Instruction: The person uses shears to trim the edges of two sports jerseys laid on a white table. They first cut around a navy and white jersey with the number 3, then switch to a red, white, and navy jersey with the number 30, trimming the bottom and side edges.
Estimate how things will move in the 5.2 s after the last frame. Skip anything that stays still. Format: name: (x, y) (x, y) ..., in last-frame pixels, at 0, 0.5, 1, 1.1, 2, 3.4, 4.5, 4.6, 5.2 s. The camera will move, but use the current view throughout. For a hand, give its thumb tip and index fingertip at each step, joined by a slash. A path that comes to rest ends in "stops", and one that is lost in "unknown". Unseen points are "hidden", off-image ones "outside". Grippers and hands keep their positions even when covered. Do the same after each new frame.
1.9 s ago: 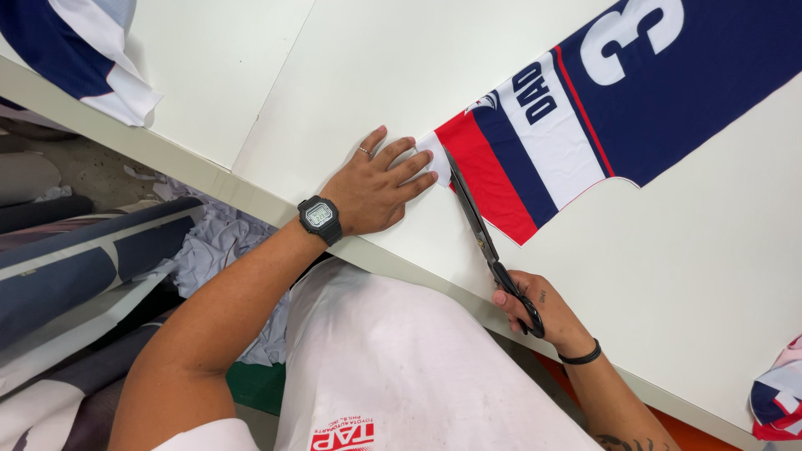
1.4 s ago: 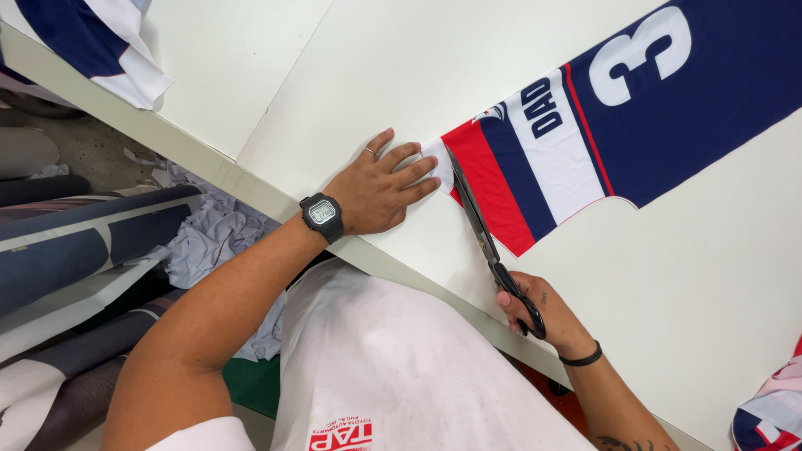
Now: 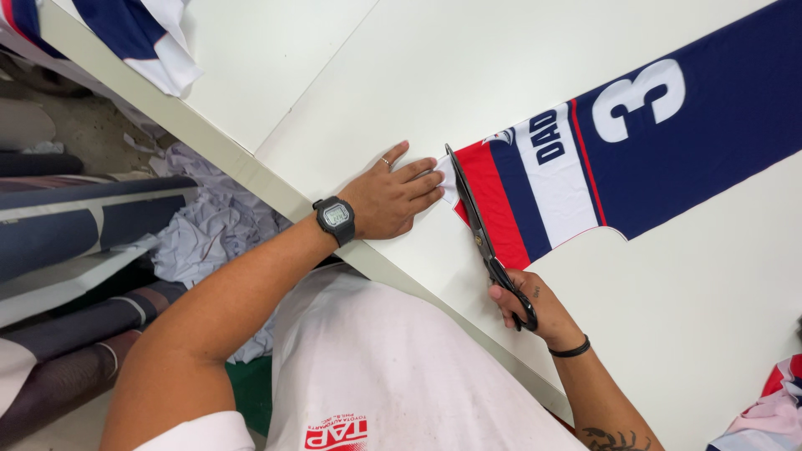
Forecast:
black-handled shears: (485, 246) (685, 276) (637, 374) (639, 373) hidden hidden (635, 348) stops
navy jersey panel with number 3: (627, 150) (634, 138) (552, 181) (534, 189) (459, 178) outside hidden hidden hidden
printed jersey fabric with number 30: (119, 31) (119, 31) (119, 31) (119, 31) (119, 31) hidden (433, 283) (462, 296) (520, 202)
left hand: (412, 213)/(438, 192) (210, 319)/(190, 302) (401, 265)/(407, 259) (347, 270)/(355, 263) (179, 166)/(183, 158) (251, 45)/outside outside outside unknown
right hand: (488, 287)/(498, 301) (623, 295)/(632, 308) (588, 375)/(593, 402) (584, 383)/(592, 404) (545, 225)/(585, 213) unknown

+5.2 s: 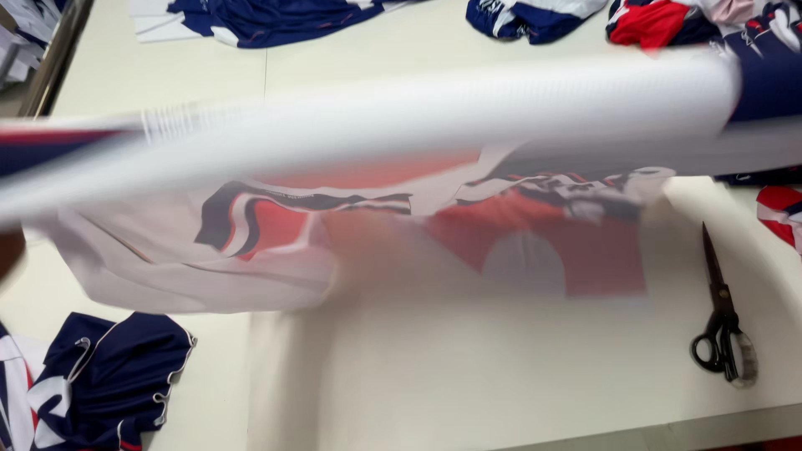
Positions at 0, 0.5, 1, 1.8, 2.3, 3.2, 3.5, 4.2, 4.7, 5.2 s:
printed jersey fabric with number 30: (432, 264) (419, 202) (404, 212) (355, 84) (379, 187) (363, 216) (345, 225) (360, 192) (346, 209) (356, 228)

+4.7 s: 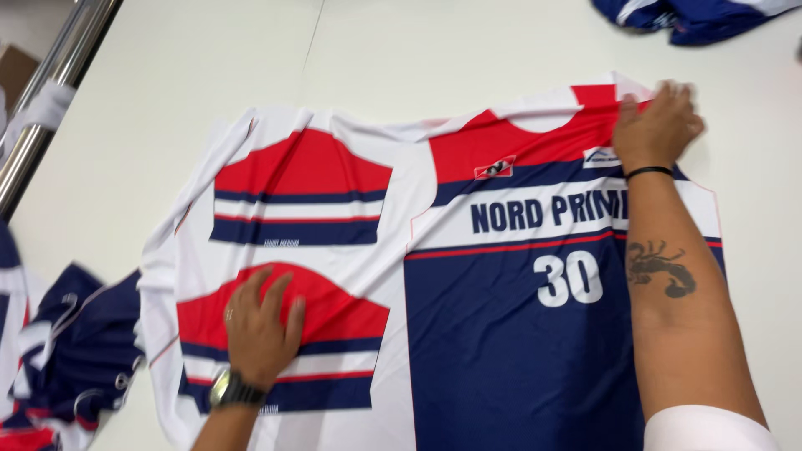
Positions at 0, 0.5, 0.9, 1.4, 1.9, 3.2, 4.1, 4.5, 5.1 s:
printed jersey fabric with number 30: (414, 276) (416, 298) (438, 323) (448, 377) (422, 351) (473, 384) (474, 432) (478, 427) (479, 419)
left hand: (295, 303)/(282, 279) (313, 177)/(287, 149) (308, 323)/(275, 271) outside outside outside stops
right hand: (624, 103)/(652, 97) (605, 137)/(638, 103) unknown

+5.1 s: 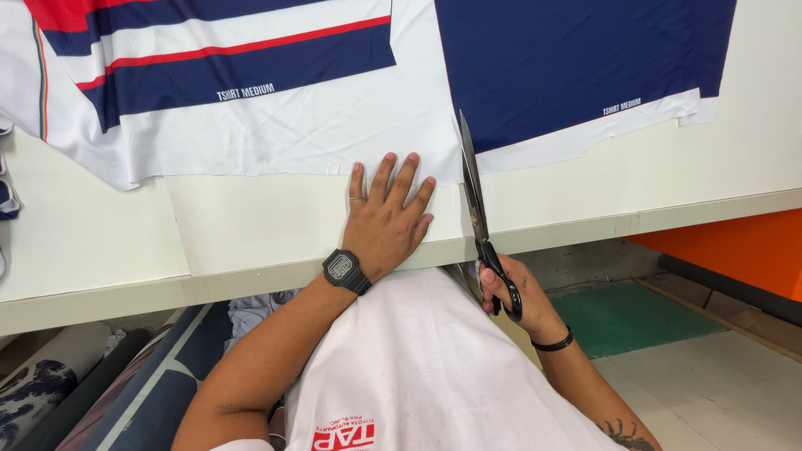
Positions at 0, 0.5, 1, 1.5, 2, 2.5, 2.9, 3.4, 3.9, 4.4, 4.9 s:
black-handled shears: (480, 228) (476, 223) (472, 197) (471, 186) (468, 156) (463, 153) (455, 124) (452, 111) (442, 76) (432, 62) (433, 43)
printed jersey fabric with number 30: (420, 75) (419, 79) (414, 61) (413, 57) (406, 50) (408, 46) (399, 36) (396, 25) (389, 7) outside (393, 4)
left hand: (429, 218)/(430, 181) (429, 218)/(430, 181) (427, 217)/(430, 181) (428, 213)/(429, 176) (429, 215)/(430, 178) (428, 213)/(428, 176) (426, 215)/(427, 180) (425, 212)/(426, 175) (423, 209)/(423, 172) (379, 87)/(326, 15) (371, 83)/(320, 13)
right hand: (484, 270)/(485, 286) (477, 263)/(483, 285) (481, 239)/(482, 263) (470, 227)/(481, 251) (479, 192)/(477, 222) (465, 191)/(474, 220) (468, 157)/(466, 190) (461, 143)/(465, 179) (451, 105)/(455, 143) (445, 84)/(444, 129) (437, 69)/(442, 113)

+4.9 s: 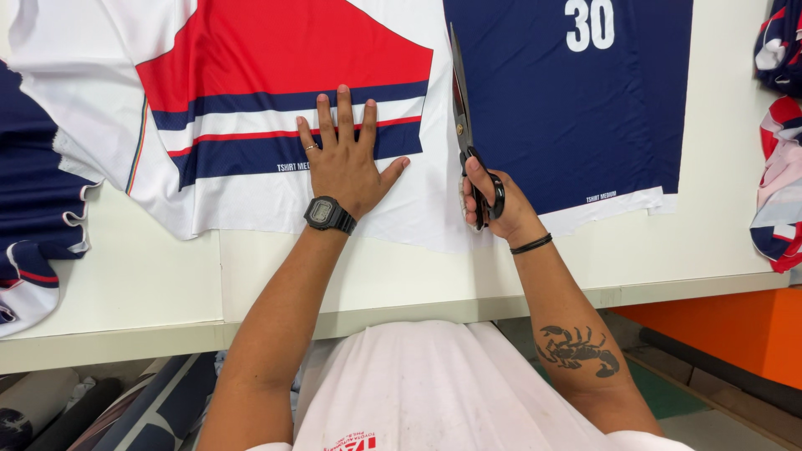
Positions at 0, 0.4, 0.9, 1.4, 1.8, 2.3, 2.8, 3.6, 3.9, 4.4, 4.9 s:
black-handled shears: (465, 135) (461, 119) (452, 99) (447, 64) (449, 59) (446, 28) (445, 9) (523, 223) (621, 238) (670, 223) (664, 227)
printed jersey fabric with number 30: (432, 100) (423, 76) (418, 56) (415, 27) (419, 23) (419, 8) (418, 15) (463, 55) (478, 146) (538, 133) (521, 155)
left hand: (405, 158)/(370, 100) (402, 157)/(366, 98) (402, 156)/(365, 97) (400, 153)/(364, 93) (401, 151)/(365, 90) (400, 150)/(365, 89) (401, 149)/(365, 88) (425, 258)/(423, 228) (426, 265)/(427, 262) (334, 40)/outside (349, 211)/(321, 153)
right hand: (468, 157)/(466, 190) (469, 133)/(465, 173) (455, 113)/(456, 152) (457, 74)/(454, 121) (446, 73)/(455, 113) (444, 40)/(452, 85) (449, 13)/(451, 57) (507, 268)/(536, 240) (601, 281)/(616, 284) (621, 260)/(645, 282) (624, 259)/(647, 279)

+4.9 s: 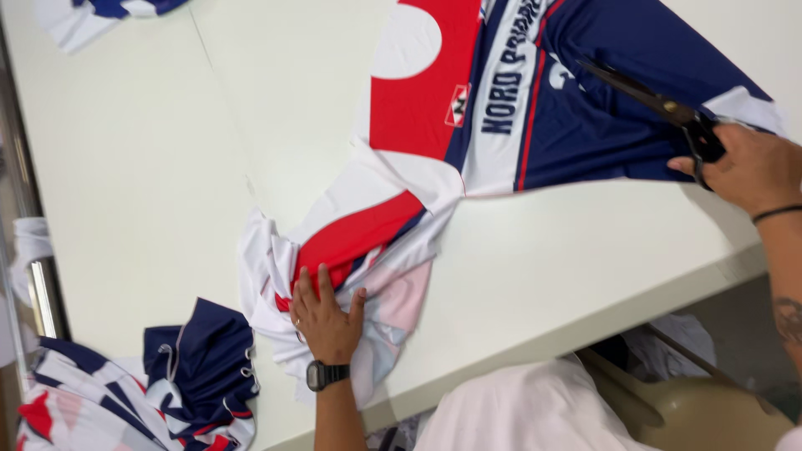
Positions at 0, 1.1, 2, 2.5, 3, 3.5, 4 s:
black-handled shears: (677, 113) (506, 282) (480, 261) (486, 256) (485, 250) (502, 242) (504, 221)
left hand: (360, 289)/(318, 266) (391, 172)/(354, 144) (396, 158)/(357, 132) (396, 161)/(356, 133) (397, 163)/(358, 135) stops
right hand: (668, 169)/(721, 166) (513, 318)/(522, 337) (481, 293)/(487, 315) (493, 287)/(498, 311) (493, 279)/(502, 303) (511, 274)/(529, 294) (523, 246)/(539, 270)

